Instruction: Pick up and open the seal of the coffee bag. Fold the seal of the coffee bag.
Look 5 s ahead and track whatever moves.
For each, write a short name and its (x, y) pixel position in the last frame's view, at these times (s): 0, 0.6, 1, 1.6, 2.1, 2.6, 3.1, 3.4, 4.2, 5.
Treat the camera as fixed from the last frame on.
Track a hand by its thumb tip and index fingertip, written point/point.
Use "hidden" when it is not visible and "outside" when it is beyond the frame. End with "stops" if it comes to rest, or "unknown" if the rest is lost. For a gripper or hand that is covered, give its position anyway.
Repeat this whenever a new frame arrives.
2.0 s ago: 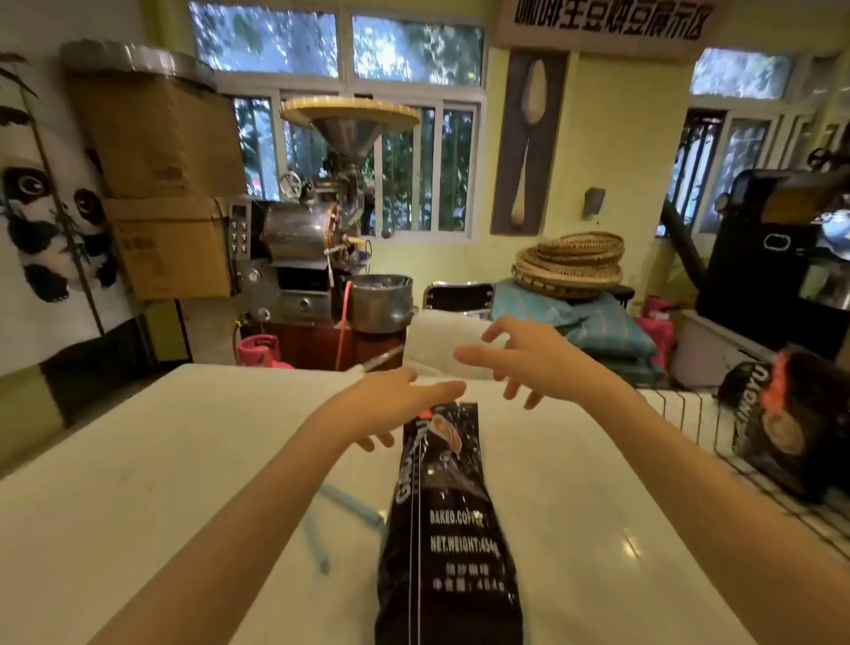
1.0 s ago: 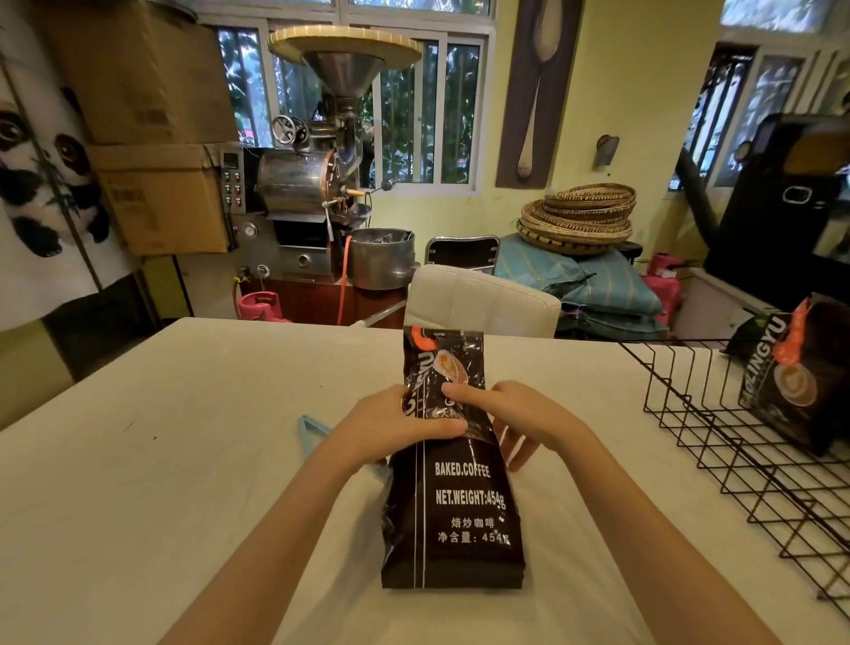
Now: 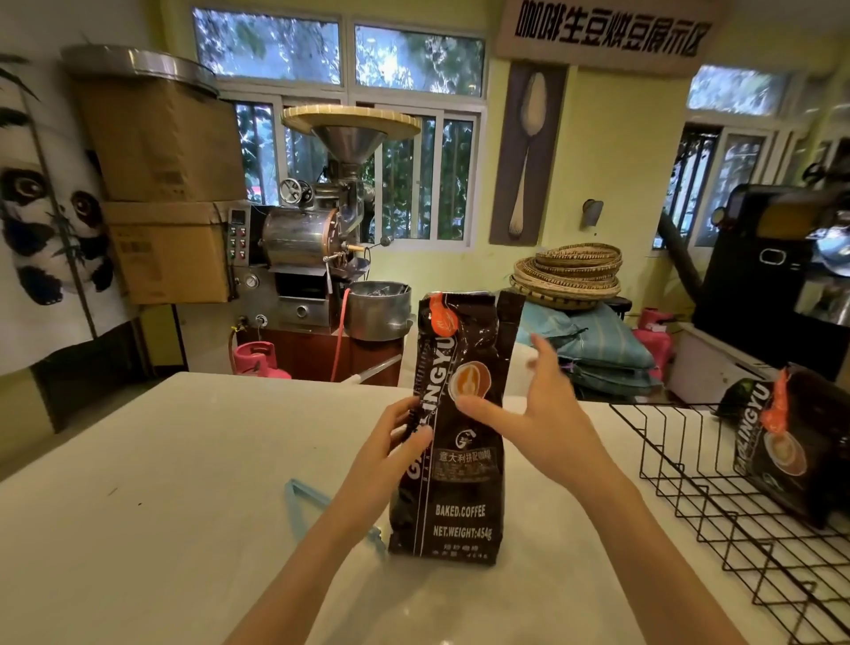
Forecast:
black coffee bag: (456, 432) (468, 444) (481, 445) (479, 440) (471, 448) (469, 447) (465, 447) (466, 438) (471, 443) (481, 444)
left hand: (432, 429)/(430, 396) (424, 419)/(433, 413) (437, 419)/(449, 419) (448, 416)/(435, 399) (470, 429)/(449, 403) (437, 419)/(442, 426) (429, 415)/(433, 434) (422, 409)/(425, 433) (491, 402)/(450, 348) (498, 306)/(494, 295)
right hand: (457, 399)/(520, 327) (443, 342)/(434, 339) (440, 334)/(457, 330) (424, 330)/(429, 318) (403, 328)/(452, 323) (374, 313)/(415, 298) (388, 271)/(395, 248) (492, 408)/(535, 342) (452, 486)/(470, 420) (464, 490)/(480, 424)

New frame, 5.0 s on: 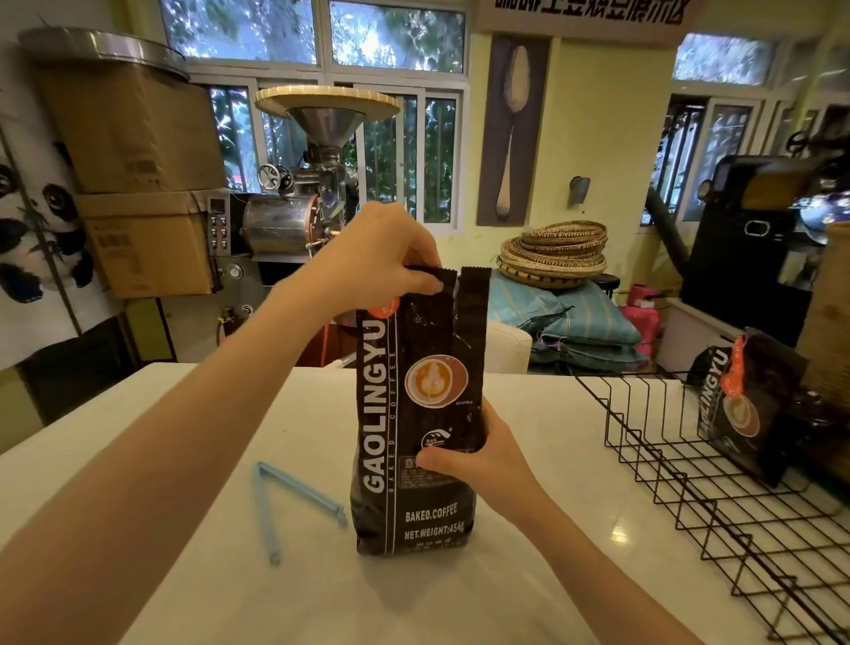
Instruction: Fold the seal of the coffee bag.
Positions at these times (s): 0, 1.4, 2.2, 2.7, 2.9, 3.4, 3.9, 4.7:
left hand: (442, 278)/(439, 267) (523, 299)/(474, 301) (520, 291)/(473, 302) (483, 278)/(460, 222) (399, 349)/(374, 317) (395, 371)/(396, 367) (367, 328)/(389, 367) (375, 314)/(380, 352)
right hand: (413, 462)/(433, 398) (449, 419)/(435, 422) (455, 374)/(426, 376) (462, 346)/(435, 350) (428, 397)/(431, 356) (445, 377)/(431, 365) (426, 372)/(425, 359) (439, 334)/(438, 317)

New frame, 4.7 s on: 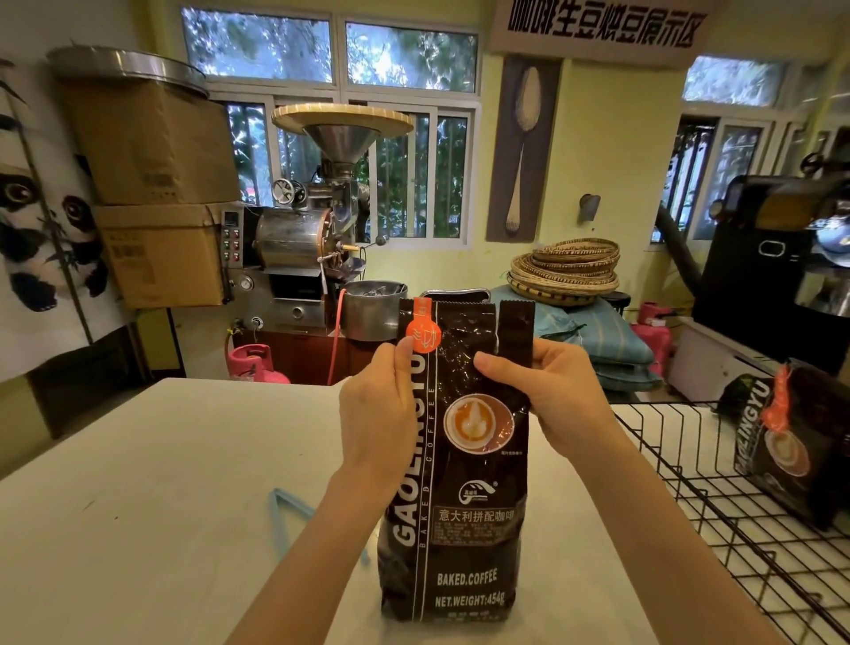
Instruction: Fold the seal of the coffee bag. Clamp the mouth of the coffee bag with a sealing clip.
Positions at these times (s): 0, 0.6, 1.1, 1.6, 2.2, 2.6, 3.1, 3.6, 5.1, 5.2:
black coffee bag: (458, 463) (461, 463) (452, 461) (456, 461) (456, 489) (455, 490) stops
light blue sealing clip: (294, 512) (294, 512) (294, 512) (294, 512) (294, 512) (294, 512) (294, 512) (294, 512) (324, 418) (338, 375)
left hand: (410, 342)/(416, 384) (424, 316)/(422, 365) (404, 392)/(421, 420) (402, 384)/(412, 353) (439, 402)/(428, 359) (419, 386)/(429, 384) (420, 387)/(430, 375) (414, 382)/(431, 372) (285, 431)/(297, 428) (292, 395)/(308, 391)
right hand: (475, 364)/(474, 346) (485, 307)/(477, 326) (491, 401)/(476, 386) (481, 396)/(500, 399) (494, 407)/(480, 358) (491, 403)/(472, 384) (485, 397)/(467, 392) stops

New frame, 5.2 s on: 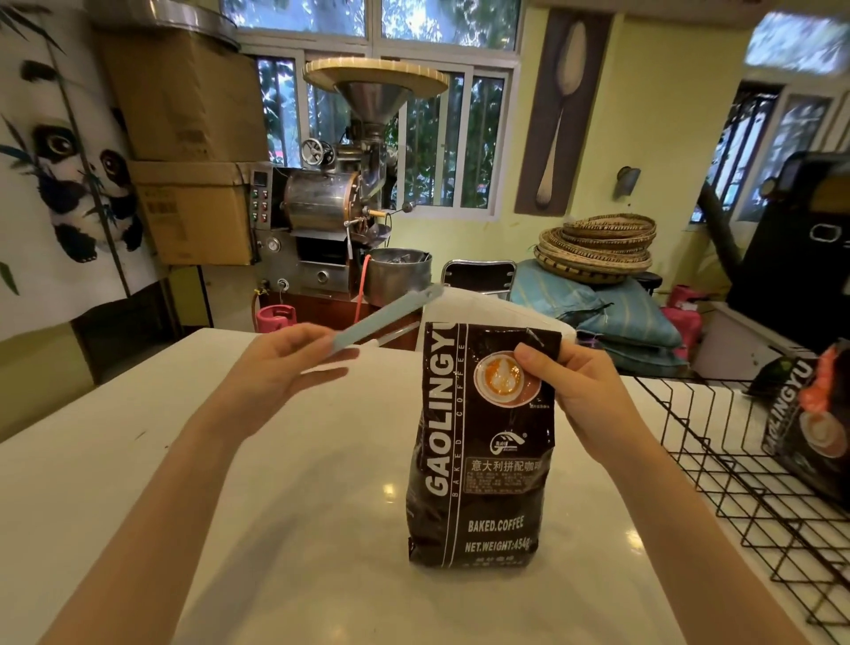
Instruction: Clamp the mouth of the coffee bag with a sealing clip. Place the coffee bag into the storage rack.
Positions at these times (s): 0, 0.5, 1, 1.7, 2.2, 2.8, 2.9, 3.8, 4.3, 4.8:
black coffee bag: (483, 444) (483, 446) (484, 443) (484, 446) (486, 447) (489, 450) (489, 452) (483, 451) (538, 392) outside
light blue sealing clip: (380, 321) (488, 346) (500, 344) (502, 348) (518, 349) (530, 353) (531, 354) (503, 354) (573, 286) outside
left hand: (332, 341)/(347, 338) (445, 347)/(433, 319) (461, 343)/(457, 308) (460, 345)/(455, 320) (511, 346)/(518, 293) (543, 341)/(536, 325) (543, 344)/(539, 326) (479, 450)/(457, 395) (513, 407)/(508, 351) outside
right hand: (519, 351)/(504, 344) (519, 355)/(504, 346) (518, 357)/(512, 325) (548, 362)/(538, 341) (547, 356)/(541, 347) (550, 361)/(551, 338) (550, 360)/(554, 334) (499, 470)/(505, 399) (545, 432)/(558, 375) outside

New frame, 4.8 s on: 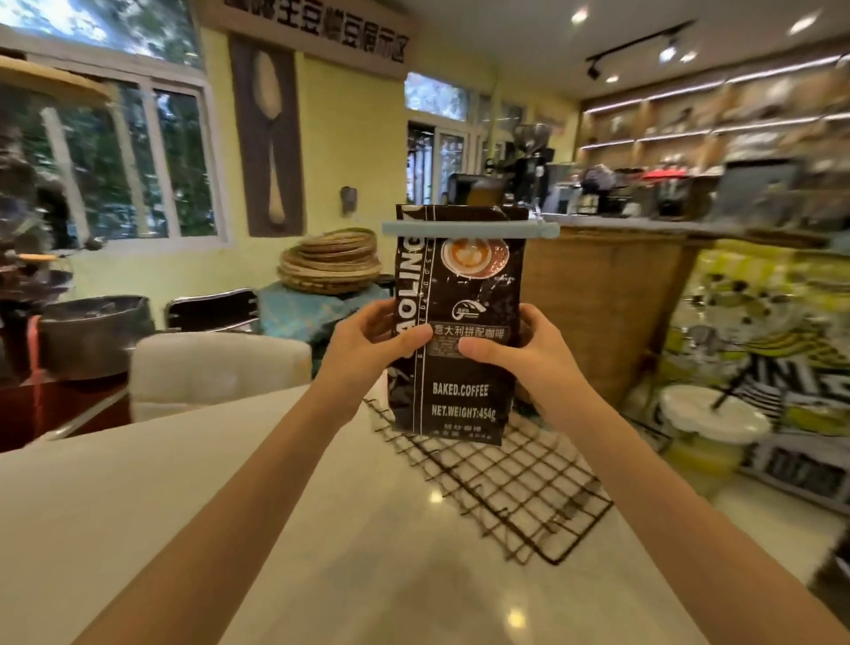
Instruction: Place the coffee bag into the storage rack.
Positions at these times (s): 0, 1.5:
black coffee bag: (456, 326) (585, 393)
light blue sealing clip: (471, 229) (605, 329)
left hand: (431, 334)/(421, 305) (551, 374)/(528, 343)
right hand: (462, 352)/(484, 307) (608, 376)/(656, 354)

